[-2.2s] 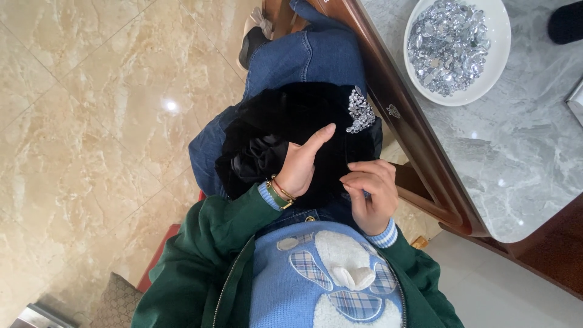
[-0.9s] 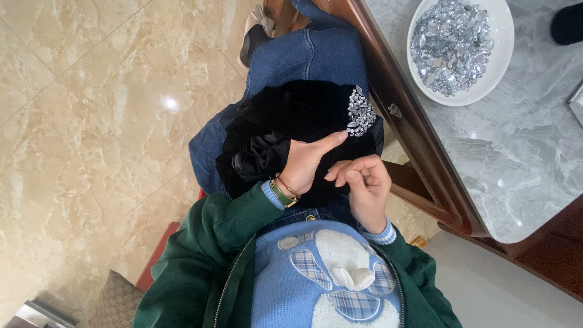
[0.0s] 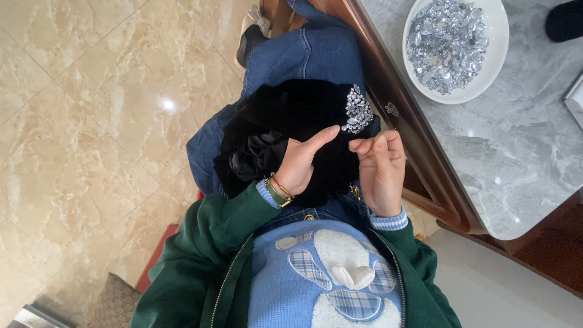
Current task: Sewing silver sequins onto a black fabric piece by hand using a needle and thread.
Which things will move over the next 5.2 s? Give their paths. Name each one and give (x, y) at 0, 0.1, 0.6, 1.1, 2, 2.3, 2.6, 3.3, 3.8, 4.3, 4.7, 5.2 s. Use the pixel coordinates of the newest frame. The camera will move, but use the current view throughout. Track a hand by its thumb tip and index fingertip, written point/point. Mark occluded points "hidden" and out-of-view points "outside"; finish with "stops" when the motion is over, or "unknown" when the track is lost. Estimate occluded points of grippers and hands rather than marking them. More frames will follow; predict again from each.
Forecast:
sewing needle with thread: (368, 138) (369, 138) (366, 144) (363, 150) (361, 159) (370, 157) (359, 159) hidden hidden hidden hidden hidden
left hand: (338, 131)/(330, 116) (338, 132)/(327, 117) (333, 170)/(313, 141) (354, 157)/(354, 153) (316, 127)/(294, 136) (321, 133)/(314, 137) (335, 137)/(331, 136) (326, 149)/(324, 135) (331, 148)/(328, 130) (329, 145)/(327, 131) (331, 131)/(329, 128) (330, 130)/(324, 131)
right hand: (382, 138)/(376, 141) (383, 137)/(377, 141) (380, 136)/(376, 142) (378, 144)/(374, 151) (368, 155)/(368, 155) (378, 153)/(378, 154) (365, 159)/(367, 153) (348, 148)/(346, 132) (348, 151)/(344, 135) (343, 151)/(341, 134) (342, 155)/(338, 145) (346, 173)/(345, 172)

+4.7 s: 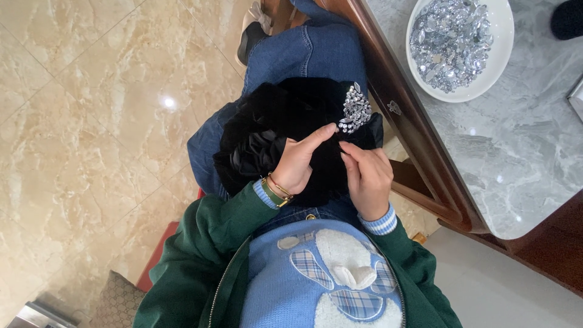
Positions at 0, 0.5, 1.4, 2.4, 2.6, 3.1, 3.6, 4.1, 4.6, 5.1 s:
sewing needle with thread: hidden hidden (329, 179) (352, 155) (346, 157) (341, 161) (338, 164) (349, 161) (361, 158) (359, 160)
left hand: (334, 127)/(331, 124) (333, 126)/(326, 127) (333, 124)/(325, 129) (337, 133)/(330, 121) (335, 133)/(330, 122) (336, 133)/(328, 126) (336, 132)/(329, 127) (341, 139)/(332, 126) (346, 148)/(339, 131) (345, 149)/(340, 133)
right hand: (344, 151)/(340, 141) (348, 169)/(347, 168) (330, 173)/(330, 171) (346, 143)/(346, 141) (345, 145)/(342, 140) (345, 150)/(340, 145) (344, 153)/(337, 149) (365, 145)/(366, 131) (356, 137)/(359, 130) (356, 137)/(357, 135)

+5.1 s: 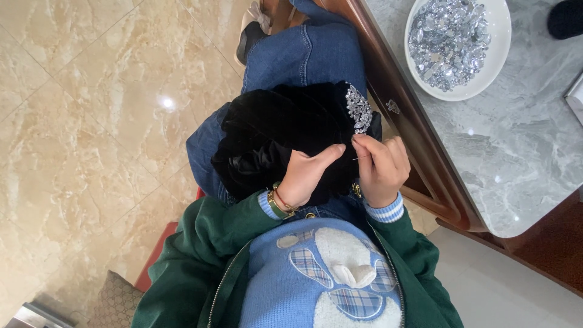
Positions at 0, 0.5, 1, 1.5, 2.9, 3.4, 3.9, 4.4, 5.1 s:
black velvet fabric with silver sequins: (293, 135) (294, 131) (302, 137) (309, 132) (305, 151) (306, 153) (347, 136) (318, 129) (346, 139)
sewing needle with thread: (358, 159) (357, 165) (338, 181) (340, 168) hidden hidden hidden (364, 182) hidden
left hand: (345, 148)/(339, 132) (331, 142)/(330, 138) (307, 169)/(292, 143) (327, 142)/(338, 134) (345, 130)/(332, 117) (346, 141)/(346, 137) (412, 143)/(418, 146) (304, 186)/(295, 159) (354, 179)/(368, 175)
right hand: (355, 136)/(356, 134) (331, 165)/(358, 136) (328, 171)/(335, 157) (323, 171)/(343, 151) (360, 139)/(358, 127) (360, 144)/(371, 121) (417, 210)/(436, 172) (353, 170)/(355, 153) (400, 204)/(422, 196)

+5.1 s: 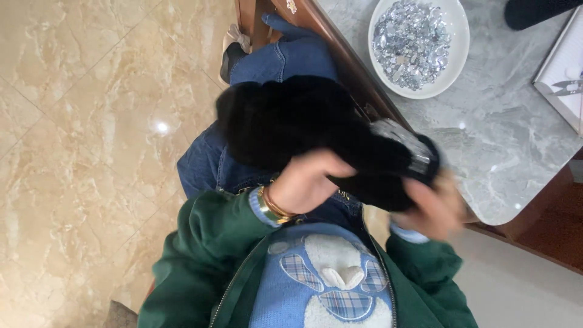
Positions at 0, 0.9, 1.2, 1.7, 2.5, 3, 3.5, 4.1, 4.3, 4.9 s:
black velvet fabric with silver sequins: (323, 132) (289, 125) stops
sewing needle with thread: hidden hidden hidden hidden hidden hidden hidden (330, 186) (330, 187) (339, 161)
left hand: (335, 173)/(350, 167) (313, 161)/(309, 144) (321, 162)/(315, 145) (324, 163)/(319, 149) (322, 161)/(319, 149) (319, 159)/(319, 150) (317, 156)/(321, 147) (318, 156)/(323, 150) (315, 154)/(320, 147) (319, 148)/(320, 141)
right hand: (388, 192)/(407, 181) (344, 153)/(347, 136) (335, 153)/(342, 138) (338, 152)/(341, 142) (335, 162)/(338, 157) (328, 163)/(328, 161) (332, 162)/(330, 157) (330, 165)/(323, 158) (330, 164)/(324, 157) (355, 161)/(352, 157)

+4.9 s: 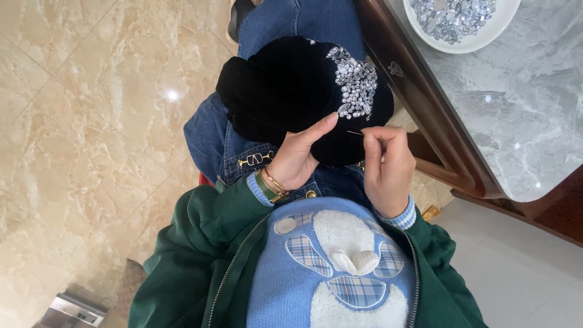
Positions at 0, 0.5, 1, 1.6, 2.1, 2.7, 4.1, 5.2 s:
sewing needle with thread: (355, 133) (349, 125) (344, 122) (340, 123) (339, 125) (344, 124) hidden hidden
left hand: (334, 119)/(336, 113) (333, 117)/(334, 115) (333, 117)/(333, 112) (333, 117)/(333, 112) (331, 116)/(332, 115) (333, 117)/(334, 116) (347, 132)/(333, 116) (343, 107)/(348, 104)
right hand: (373, 133)/(370, 129) (357, 125)/(360, 125) (351, 125)/(349, 128) (346, 125)/(346, 125) (346, 125)/(347, 124) (347, 122)/(350, 122) (361, 112)/(360, 112) (354, 109)/(354, 107)

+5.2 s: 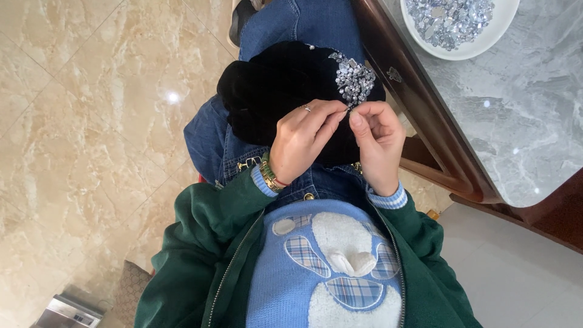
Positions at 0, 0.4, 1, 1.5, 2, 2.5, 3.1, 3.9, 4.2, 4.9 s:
small silver sequin: (349, 108) (347, 109) (347, 107) (343, 100) (337, 101) (338, 103) (339, 106) stops
left hand: (343, 110)/(347, 108) (341, 111)/(344, 109) (340, 110)/(343, 101) (334, 105)/(340, 99) (327, 105)/(334, 100) (331, 107)/(337, 100) (335, 113)/(337, 102) (331, 112)/(335, 104) (334, 111)/(338, 105) (332, 112)/(333, 107)
right hand: (353, 113)/(354, 111) (348, 112)/(349, 110) (350, 109)/(350, 109) (348, 102)/(349, 103) (355, 102)/(358, 107) (351, 104)/(352, 107) (347, 107)/(347, 108) (354, 115)/(348, 110) (343, 111)/(346, 109) (345, 108)/(346, 111)

